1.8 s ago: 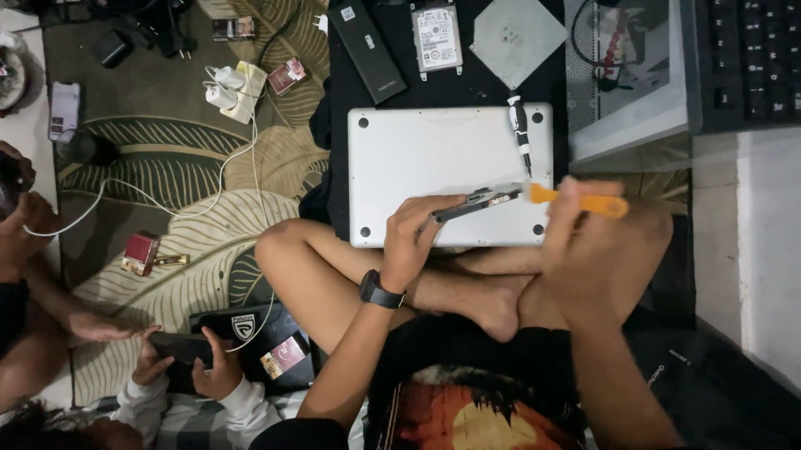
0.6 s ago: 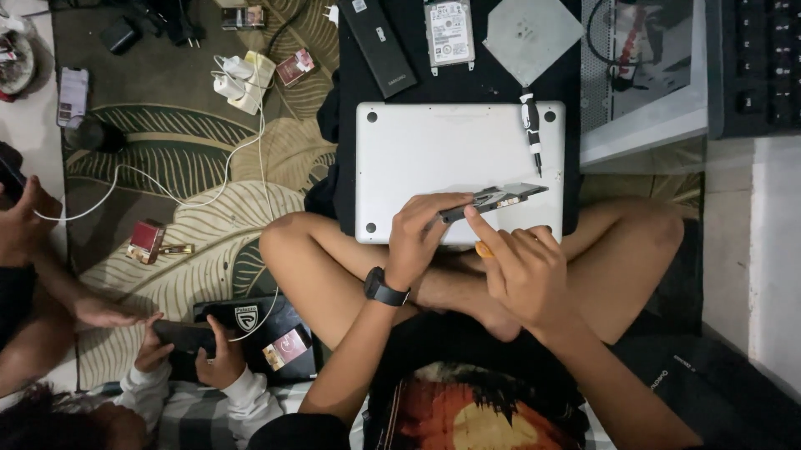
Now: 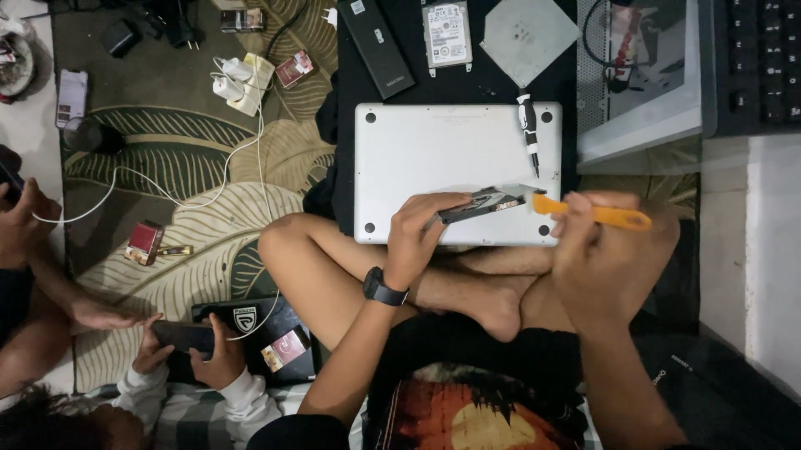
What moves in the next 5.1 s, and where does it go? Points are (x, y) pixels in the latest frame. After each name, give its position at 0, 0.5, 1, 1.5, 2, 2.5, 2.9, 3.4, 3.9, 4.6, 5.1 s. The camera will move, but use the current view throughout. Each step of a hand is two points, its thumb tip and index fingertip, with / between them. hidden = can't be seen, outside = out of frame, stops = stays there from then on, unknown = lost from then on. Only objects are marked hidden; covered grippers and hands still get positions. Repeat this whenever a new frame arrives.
slim laptop optical disc drive: (491, 202) (489, 200) (482, 191) (438, 185) (436, 187) (439, 188) (444, 191) (429, 170) stops
small orange brush: (588, 212) (537, 215) (548, 208) (498, 222) (493, 224) (506, 197) (508, 171) (492, 220) (469, 206) (449, 151) (493, 166)
left hand: (450, 220)/(467, 198) (451, 210)/(465, 199) (452, 207)/(456, 196) (410, 178)/(417, 162) (406, 179)/(413, 163) (406, 182)/(423, 173) (411, 182)/(430, 175) (399, 177)/(382, 171) (396, 175)/(392, 165) (438, 210)/(428, 172) (441, 203)/(425, 165)
right hand: (578, 190)/(579, 201) (527, 201)/(521, 209) (539, 193)/(534, 204) (482, 214)/(481, 219) (482, 214)/(476, 225) (498, 187)/(489, 199) (501, 161)/(491, 170) (482, 212)/(473, 220) (461, 203)/(453, 206) (438, 144)/(432, 151) (485, 155)/(476, 162)

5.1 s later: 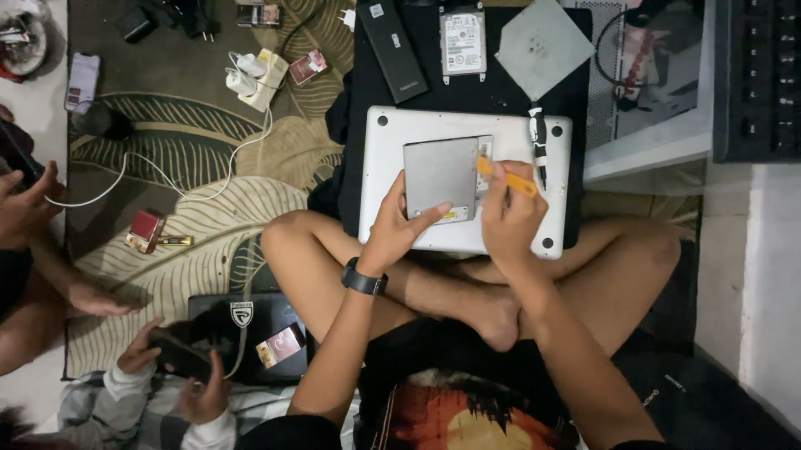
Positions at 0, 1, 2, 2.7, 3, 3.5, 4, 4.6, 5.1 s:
slim laptop optical disc drive: (446, 179) (482, 211) (460, 174) (467, 183) (466, 185) (465, 177) (457, 185) (457, 180) (466, 184)
small orange brush: (506, 177) (544, 189) (547, 196) (478, 176) (481, 165) (458, 207) (473, 166) (528, 174) (483, 228)
left hand: (451, 211)/(437, 172) (464, 226)/(468, 215) (402, 156)/(448, 153) (424, 156)/(461, 161) (422, 157)/(460, 161) (416, 154)/(455, 162) (415, 152)/(461, 159) (397, 149)/(451, 149) (414, 143)/(467, 146)
right hand: (499, 166)/(489, 172) (544, 183)/(529, 202) (558, 198)/(537, 177) (473, 175)/(467, 179) (480, 162)/(470, 168) (449, 203)/(450, 208) (464, 159)/(464, 175) (520, 169)/(515, 174) (471, 225)/(471, 231)

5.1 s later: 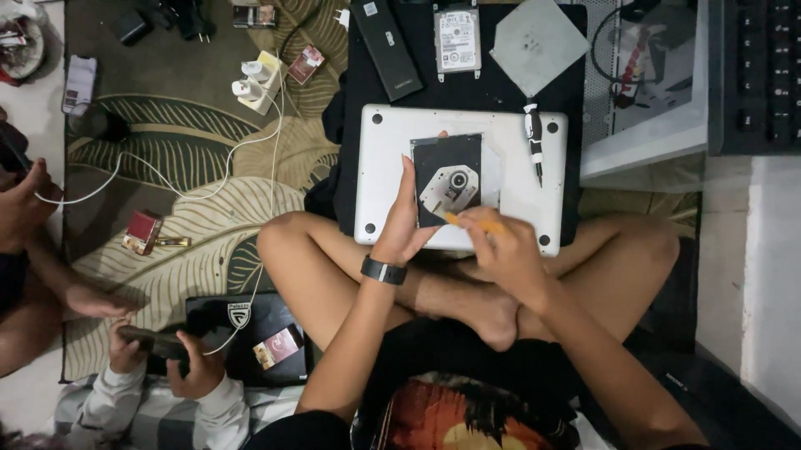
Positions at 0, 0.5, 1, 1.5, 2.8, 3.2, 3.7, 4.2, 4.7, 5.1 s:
slim laptop optical disc drive: (454, 179) (448, 178) (451, 179) (450, 177) (456, 168) (451, 162) (459, 154) (459, 157) stops
small orange brush: (473, 222) (498, 188) (485, 205) (524, 214) (532, 222) (563, 202) (527, 17) (515, 34) (526, 50) (526, 50)
left hand: (400, 139)/(454, 141) (395, 141)/(450, 143) (397, 140)/(455, 143) (395, 143)/(445, 139) (386, 138)/(443, 132) (408, 144)/(439, 138) (449, 175)/(451, 147) stops
right hand: (461, 220)/(461, 226) (496, 181)/(487, 193) (479, 206)/(473, 207) (514, 211)/(504, 222) (539, 214)/(518, 219) (576, 171)/(534, 205) (525, 19)/(528, 12) (521, 37)/(529, 19) (510, 137)/(541, 132) (512, 132)/(536, 130)

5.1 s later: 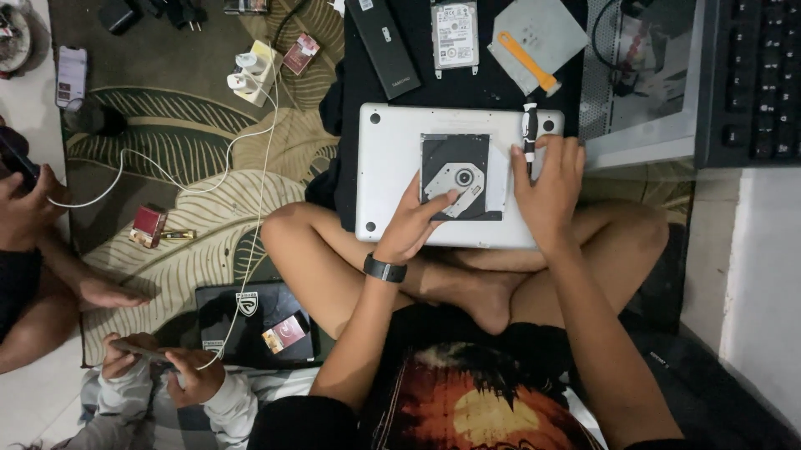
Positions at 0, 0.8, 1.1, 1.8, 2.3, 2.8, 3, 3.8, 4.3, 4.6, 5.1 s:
black and white screwdriver: (529, 138) (505, 146) (506, 147) (505, 149) (503, 155) stops
left hand: (454, 192)/(448, 160) (457, 196)/(454, 166) (457, 198)/(453, 164) (451, 193)/(444, 160) (453, 190)/(434, 150) (430, 166)/(422, 138) (429, 165)/(425, 138) (431, 167)/(420, 140) (427, 167)/(428, 144) (446, 179)/(445, 160) (444, 178)/(449, 172)
right hand: (510, 149)/(533, 148) (508, 161)/(518, 154) (509, 162)/(516, 153) (504, 161)/(513, 151) (453, 209)/(464, 169) (459, 205)/(468, 184) (461, 203)/(471, 188) (461, 204)/(470, 185) (481, 198)/(512, 164) (509, 184)/(490, 188) (509, 180)/(488, 183)

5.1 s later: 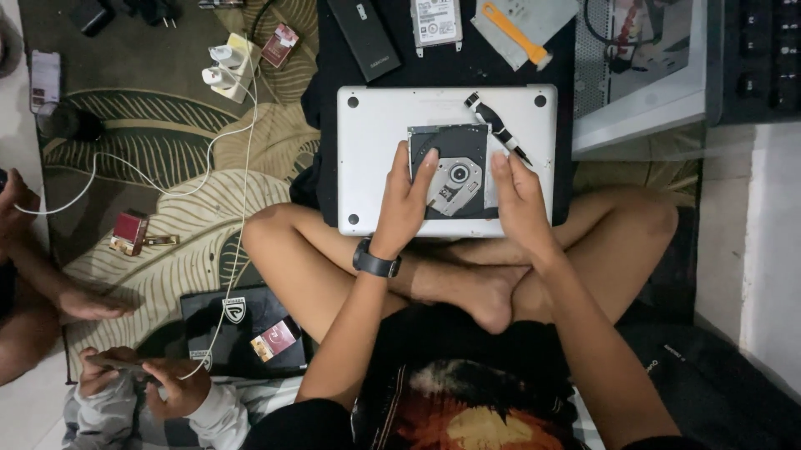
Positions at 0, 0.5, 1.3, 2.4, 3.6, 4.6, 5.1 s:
slim laptop optical disc drive: (456, 171) (454, 172) (455, 173) (461, 178) (446, 164) (453, 152) (456, 152)
left hand: (431, 155)/(438, 150) (429, 155)/(436, 143) (431, 156)/(438, 143) (434, 158)/(443, 157) (408, 148)/(426, 133) (425, 154)/(407, 118) (427, 154)/(407, 120)
right hand: (505, 159)/(482, 165) (504, 161)/(480, 158) (502, 161)/(480, 159) (498, 153)/(481, 155) (493, 167)/(485, 188) (470, 179)/(498, 163) (478, 179)/(500, 173)

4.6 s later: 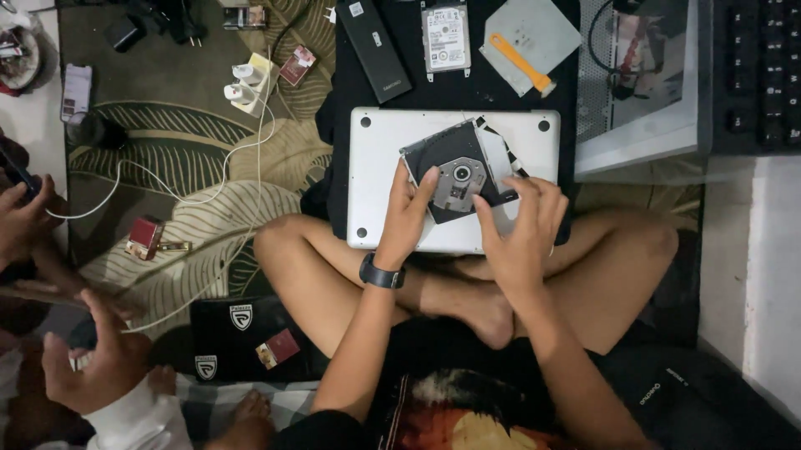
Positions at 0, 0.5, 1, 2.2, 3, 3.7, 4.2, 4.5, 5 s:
slim laptop optical disc drive: (459, 169) (461, 168) (461, 164) (462, 184) (468, 196) (478, 193) (481, 176) (475, 171) (477, 169)
left hand: (432, 170)/(416, 136) (434, 170)/(415, 137) (408, 164)/(418, 141) (433, 195)/(432, 181) (447, 202)/(437, 200) (421, 179)/(418, 164) (419, 200)/(404, 167) (416, 202)/(391, 166) (419, 205)/(399, 165)
right hand: (475, 195)/(501, 181) (482, 195)/(504, 190) (490, 185)/(506, 186) (509, 187)/(513, 183) (508, 186)/(515, 188) (549, 178)/(556, 165) (552, 181)/(565, 167) (556, 188)/(552, 163) (520, 210)/(549, 176)

